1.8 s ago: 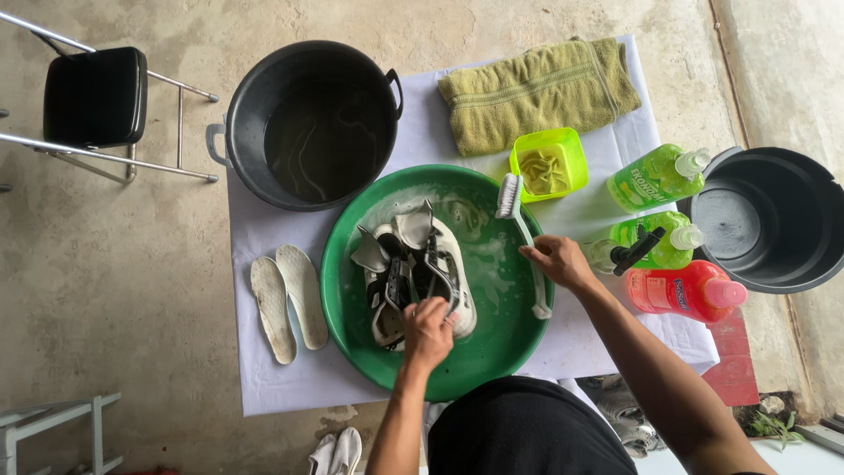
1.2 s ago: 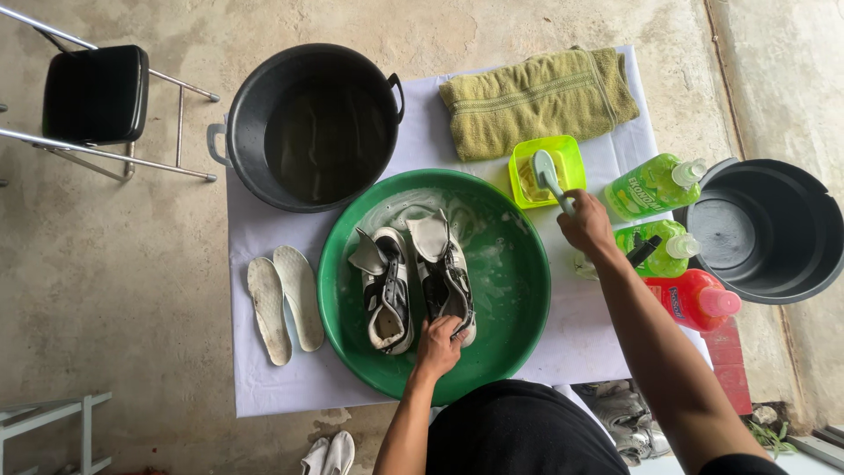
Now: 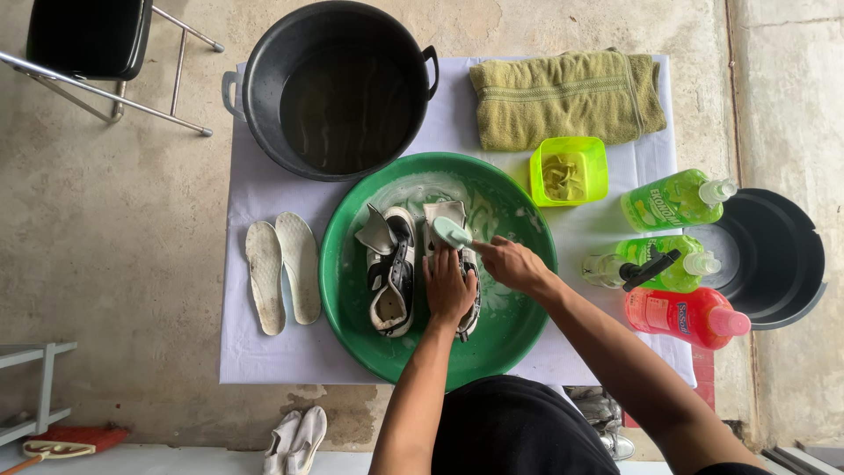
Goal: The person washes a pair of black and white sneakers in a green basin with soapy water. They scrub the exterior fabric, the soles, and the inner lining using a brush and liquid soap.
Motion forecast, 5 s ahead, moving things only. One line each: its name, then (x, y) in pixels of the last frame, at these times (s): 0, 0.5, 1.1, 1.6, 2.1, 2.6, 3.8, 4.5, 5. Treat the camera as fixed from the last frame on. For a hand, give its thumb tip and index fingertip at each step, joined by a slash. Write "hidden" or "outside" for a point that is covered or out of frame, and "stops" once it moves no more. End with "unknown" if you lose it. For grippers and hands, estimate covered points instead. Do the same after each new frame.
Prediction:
pale green scrub brush: (481, 247) (471, 254) (495, 219) (476, 246) (475, 236) (485, 225) (468, 233) (492, 248) (492, 231)
right hand: (487, 258)/(471, 243) (475, 265)/(465, 246) (494, 228)/(484, 209) (476, 252)/(470, 235) (474, 251)/(470, 231) (484, 235)/(484, 220) (467, 242)/(466, 227) (493, 261)/(485, 242) (496, 242)/(494, 226)

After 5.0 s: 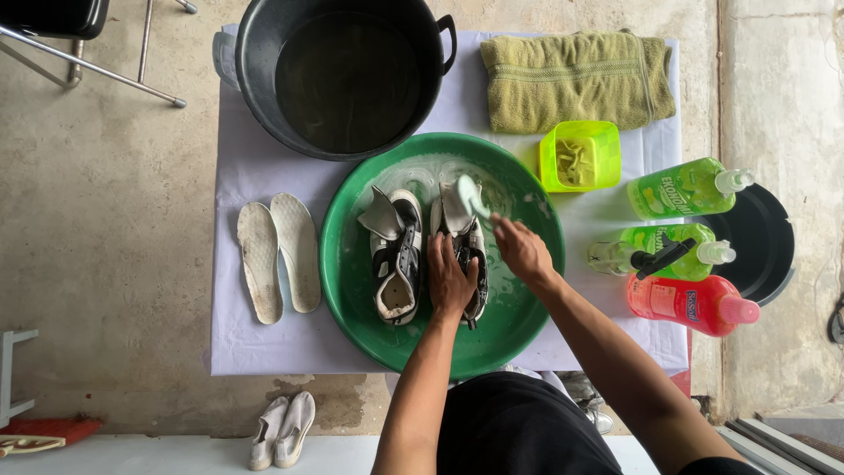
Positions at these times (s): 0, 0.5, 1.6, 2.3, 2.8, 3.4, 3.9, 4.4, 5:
pale green scrub brush: (494, 223) (473, 219) (490, 231) (494, 225) (482, 244) (523, 243) (509, 307) (527, 330) (541, 314)
left hand: (476, 259)/(449, 235) (472, 260)/(445, 234) (474, 261)/(448, 234) (474, 264)/(449, 236) (476, 261)/(451, 232) (470, 282)/(460, 266) (459, 315)/(463, 305) stops
right hand: (499, 234)/(497, 218) (472, 230)/(470, 213) (491, 248)/(489, 228) (492, 237)/(492, 219) (484, 247)/(480, 231) (523, 256)/(525, 235) (514, 322)/(503, 300) (530, 340)/(522, 319) (545, 328)/(540, 307)

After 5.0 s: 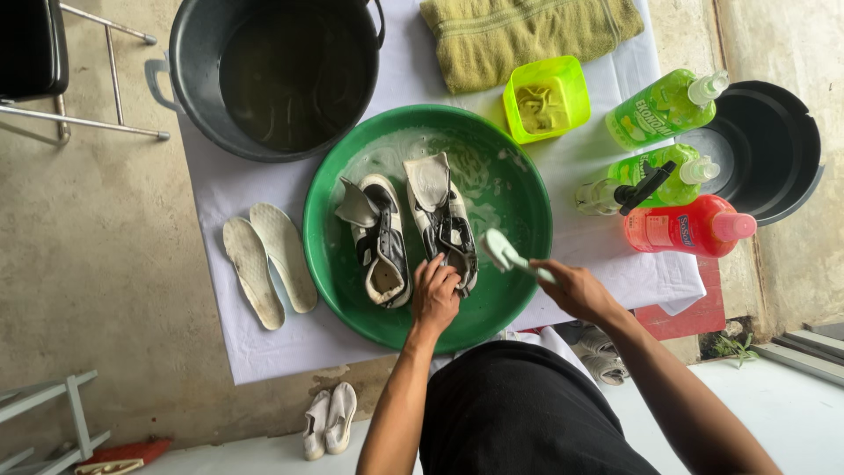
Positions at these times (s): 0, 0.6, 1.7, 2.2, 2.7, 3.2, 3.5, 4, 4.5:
pale green scrub brush: (534, 270) (541, 246) (488, 251) (477, 223) (482, 204) (488, 208) (476, 213) (488, 196) (489, 195)
black and white sneaker: (443, 228) (458, 246) (435, 249) (442, 245) (451, 250) (456, 252) (446, 252) (456, 248) (458, 246)
left hand: (453, 289)/(457, 279) (453, 234)/(455, 245) (433, 269)/(421, 265) (416, 261)/(415, 266) (410, 249)/(418, 250) (422, 247)/(429, 261) (409, 255)/(420, 262) (410, 239)/(423, 241) (412, 238)/(424, 239)
right hand: (540, 283)/(532, 263) (544, 266)/(543, 234) (486, 273)/(495, 251) (475, 234)/(477, 241) (472, 209)/(477, 218) (482, 213)/(482, 223) (464, 221)/(475, 229) (474, 200)/(489, 210) (477, 199)/(488, 209)

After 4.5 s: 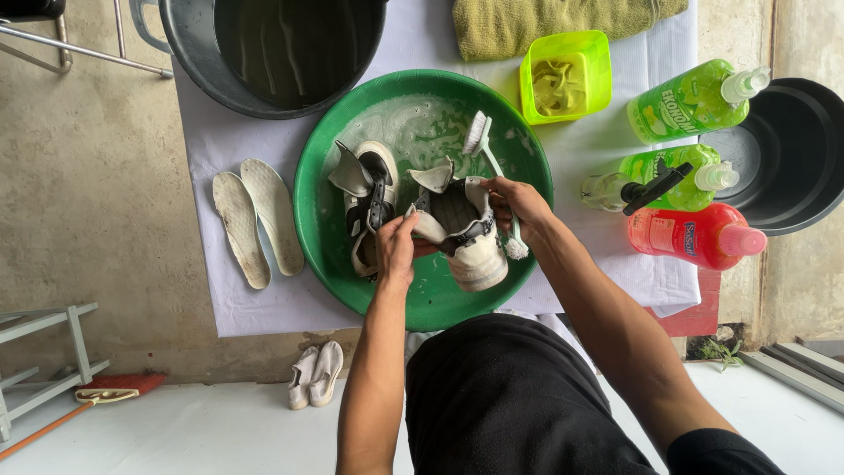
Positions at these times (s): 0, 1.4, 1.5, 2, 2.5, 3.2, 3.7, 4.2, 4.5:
pale green scrub brush: (500, 178) (487, 173) (488, 177) (484, 204) (492, 239) (502, 238) (494, 199) (472, 179) (493, 186)
black and white sneaker: (460, 228) (453, 203) (445, 188) (439, 188) (441, 223) (435, 209) (432, 195) (433, 195) (442, 198)
left hand: (414, 215)/(427, 217) (434, 201)/(424, 200) (429, 196)/(421, 194) (424, 216)/(417, 206) (436, 230)/(421, 208) (422, 211)/(421, 198) (408, 204)/(419, 207) (424, 209)/(407, 165) (425, 159)/(422, 163)
right hand: (486, 181)/(497, 194) (472, 195)/(482, 196) (472, 197)/(486, 197) (466, 215)/(475, 203) (470, 249)/(471, 242) (469, 242)/(471, 212) (475, 212)/(484, 208) (464, 195)/(468, 193) (476, 200)/(485, 201)

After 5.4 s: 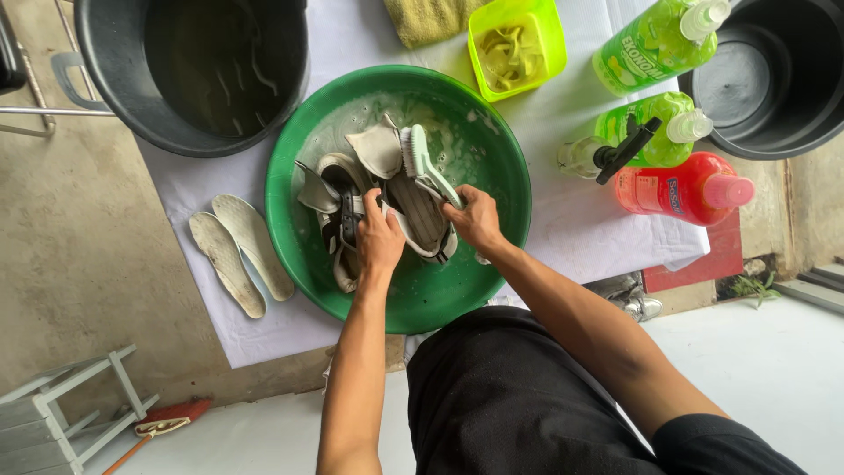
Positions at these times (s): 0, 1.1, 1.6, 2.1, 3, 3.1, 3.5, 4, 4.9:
pale green scrub brush: (446, 190) (448, 170) (459, 198) (472, 182) (527, 110) (530, 108) (540, 106) (541, 104) (476, 219)
black and white sneaker: (410, 198) (405, 213) (415, 224) (413, 230) (411, 222) (411, 222) (409, 226) (408, 222) (409, 266)
left hand: (392, 208)/(377, 187) (365, 190)/(367, 179) (394, 229)/(388, 219) (401, 232)/(386, 217) (422, 253)/(400, 231) (423, 254)/(401, 233) (424, 250)/(401, 236) (472, 275)/(452, 262) (433, 301)/(420, 293)
right hand: (444, 205)/(450, 200) (435, 187)/(437, 187) (449, 217)/(458, 212) (479, 170)/(456, 166) (520, 107)/(543, 82) (519, 109)/(538, 70) (523, 108)/(523, 95) (529, 103)/(525, 88) (465, 239)/(438, 223)

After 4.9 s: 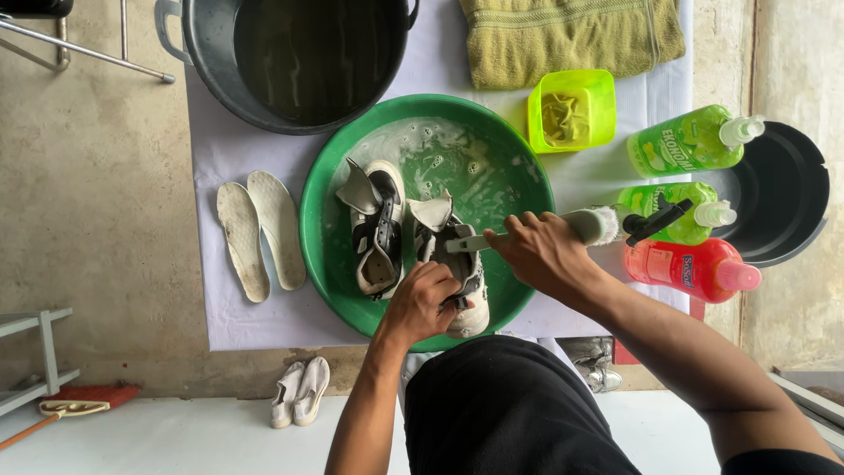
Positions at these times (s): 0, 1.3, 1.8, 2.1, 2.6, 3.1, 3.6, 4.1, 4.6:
pale green scrub brush: (527, 235) (483, 249) (480, 260) (485, 251) (485, 258) (488, 257) (471, 274) (487, 254) (480, 259)
black and white sneaker: (451, 264) (437, 264) (456, 253) (458, 227) stops
left hand: (468, 302)/(456, 292) (440, 294)/(447, 286) (478, 301)/(485, 295) (480, 284)/(483, 283) (483, 291)/(487, 287) (486, 288)/(486, 281) (475, 295)/(472, 281) (475, 288)/(465, 260) (478, 293)/(461, 263)
right hand: (512, 251)/(489, 230) (465, 246)/(478, 247) (474, 256)/(474, 252) (473, 241)/(469, 238) (478, 264)/(472, 238) (489, 270)/(482, 249) (464, 278)/(464, 252) (472, 250)/(479, 233) (473, 260)/(480, 241)

